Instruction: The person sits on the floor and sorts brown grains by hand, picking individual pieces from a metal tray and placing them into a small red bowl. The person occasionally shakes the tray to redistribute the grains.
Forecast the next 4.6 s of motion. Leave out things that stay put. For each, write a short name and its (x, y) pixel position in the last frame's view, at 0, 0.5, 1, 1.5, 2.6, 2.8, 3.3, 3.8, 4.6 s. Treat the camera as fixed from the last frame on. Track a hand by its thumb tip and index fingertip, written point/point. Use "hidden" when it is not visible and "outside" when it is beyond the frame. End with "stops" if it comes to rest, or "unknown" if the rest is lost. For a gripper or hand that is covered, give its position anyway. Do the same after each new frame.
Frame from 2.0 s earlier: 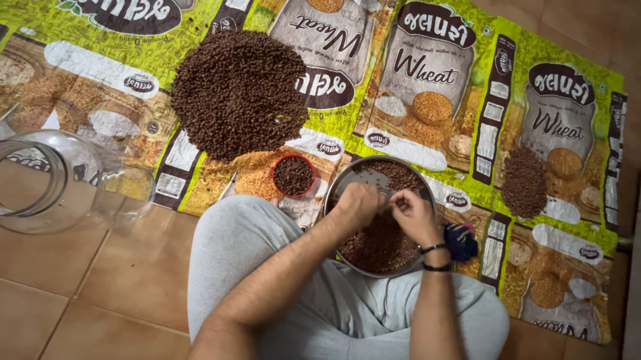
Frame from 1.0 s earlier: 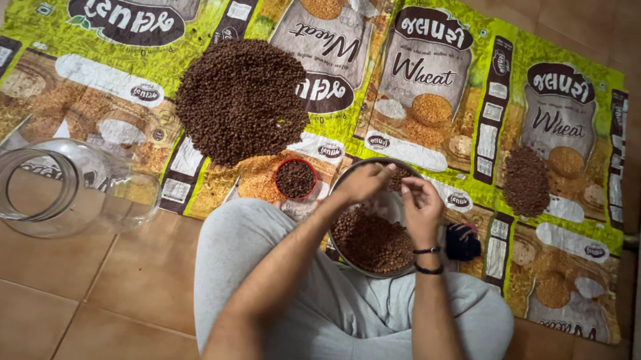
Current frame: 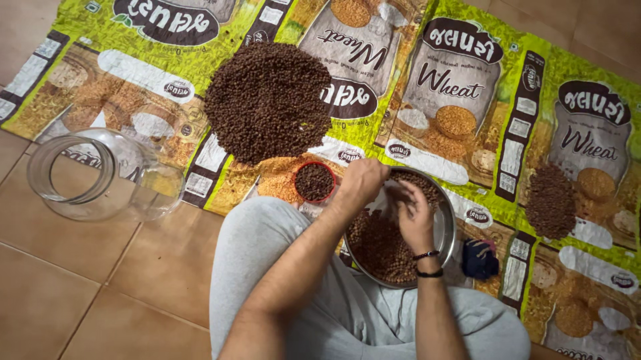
left hand: (376, 179)/(377, 177) (385, 134)/(385, 148) (381, 157)/(374, 156) (340, 157)/(338, 154) (386, 182)/(391, 182) (388, 185)/(390, 185) (394, 195)/(405, 192) (398, 196)/(404, 194) (410, 195)/(420, 194)
right hand: (400, 203)/(400, 182) (384, 202)/(390, 175) (386, 209)/(378, 189) (424, 205)/(423, 192) (439, 210)/(436, 193) (435, 212)/(432, 190) (463, 229)/(460, 218) (437, 212)/(439, 207) (436, 204)/(440, 203)

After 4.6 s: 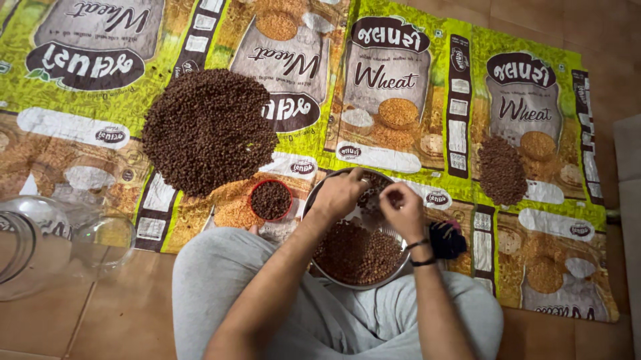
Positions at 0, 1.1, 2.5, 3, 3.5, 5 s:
left hand: (355, 189)/(365, 186) (360, 173)/(358, 174) (363, 181)/(360, 182) (349, 192)/(354, 191) (348, 193)/(353, 190) (331, 190)/(334, 188)
right hand: (380, 193)/(383, 192) (386, 192)/(385, 187) (405, 198)/(403, 195) (391, 197)/(393, 193) (403, 196)/(401, 195) (392, 216)/(393, 210)

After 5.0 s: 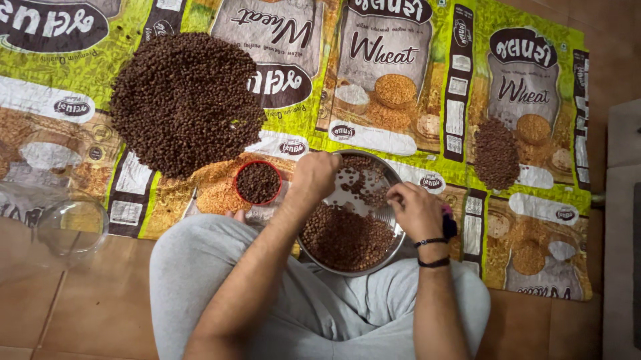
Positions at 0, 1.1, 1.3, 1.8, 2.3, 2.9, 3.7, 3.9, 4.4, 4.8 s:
left hand: (325, 172)/(328, 170) (339, 166)/(336, 169) (342, 159)/(336, 161) outside/(382, 358) outside (402, 272)/(400, 277) (352, 208)/(357, 206) (351, 207)/(354, 208) (350, 211)/(350, 205) (361, 203)/(360, 204)
right hand: (389, 202)/(390, 196) (392, 195)/(384, 182) (391, 198)/(379, 189) (386, 202)/(375, 193) (388, 201)/(378, 190) (375, 209)/(375, 200) (374, 212)/(369, 195) (369, 208)/(371, 196) (371, 198)/(374, 193) (382, 188)/(382, 186)

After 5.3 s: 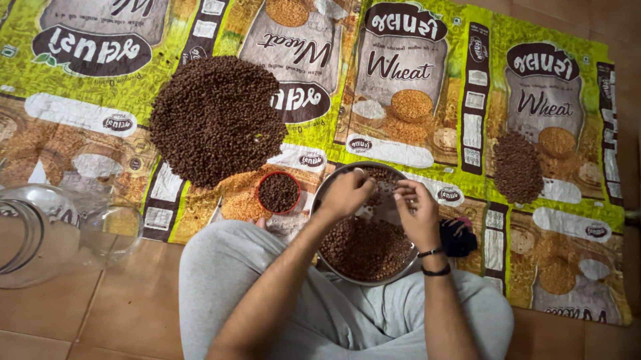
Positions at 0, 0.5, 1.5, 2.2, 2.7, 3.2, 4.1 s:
left hand: (370, 183)/(368, 188) (352, 179)/(345, 176) (258, 120)/(273, 131) (344, 143)/(341, 147) (350, 179)/(353, 176) (346, 180)/(352, 177) (359, 186)/(363, 181)
right hand: (395, 196)/(399, 183) (390, 205)/(386, 184) (357, 210)/(352, 193) (348, 217)/(331, 201) (384, 195)/(369, 177) (403, 192)/(388, 182) (386, 194)/(385, 184)

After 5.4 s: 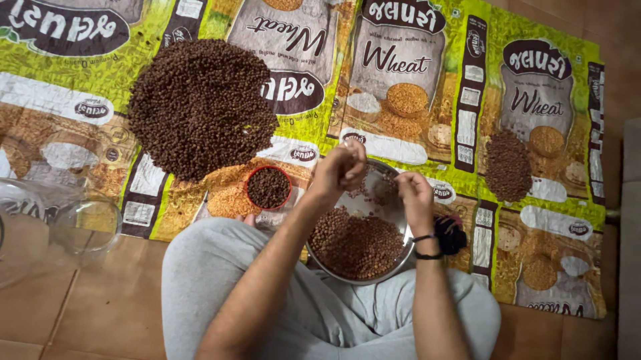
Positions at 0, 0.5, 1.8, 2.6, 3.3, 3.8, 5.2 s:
left hand: (353, 150)/(358, 162) (359, 165)/(361, 161) (351, 181)/(352, 180) (357, 161)/(357, 166) (359, 157)/(357, 163) (368, 197)/(369, 194) (362, 195)/(366, 193)
right hand: (399, 181)/(395, 180) (384, 187)/(387, 182) (393, 189)/(394, 182) (398, 187)/(399, 184) (393, 197)/(396, 192) (391, 200)/(386, 190) (404, 192)/(401, 190)

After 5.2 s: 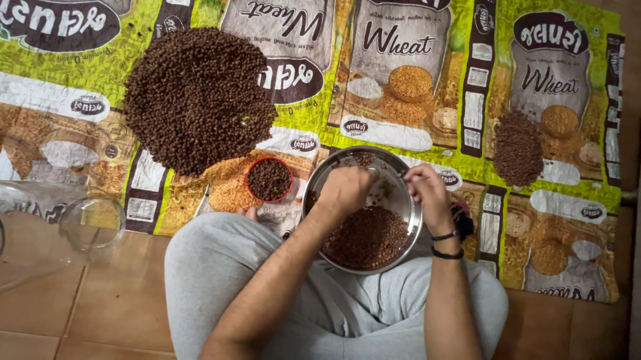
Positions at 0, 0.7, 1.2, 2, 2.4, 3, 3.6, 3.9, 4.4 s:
left hand: (364, 184)/(368, 182) (363, 189)/(368, 187) (345, 140)/(347, 156) (346, 179)/(351, 178) (352, 179)/(356, 178) (377, 164)/(383, 184) (374, 161)/(378, 190) (365, 155)/(360, 168) (331, 165)/(333, 169)
right hand: (408, 181)/(404, 179) (392, 199)/(391, 191) (417, 176)/(411, 180) (392, 186)/(387, 180) (392, 183)/(389, 177) (394, 177)/(392, 172) (392, 189)/(393, 179) (392, 188)/(394, 179) (374, 190)/(375, 185)

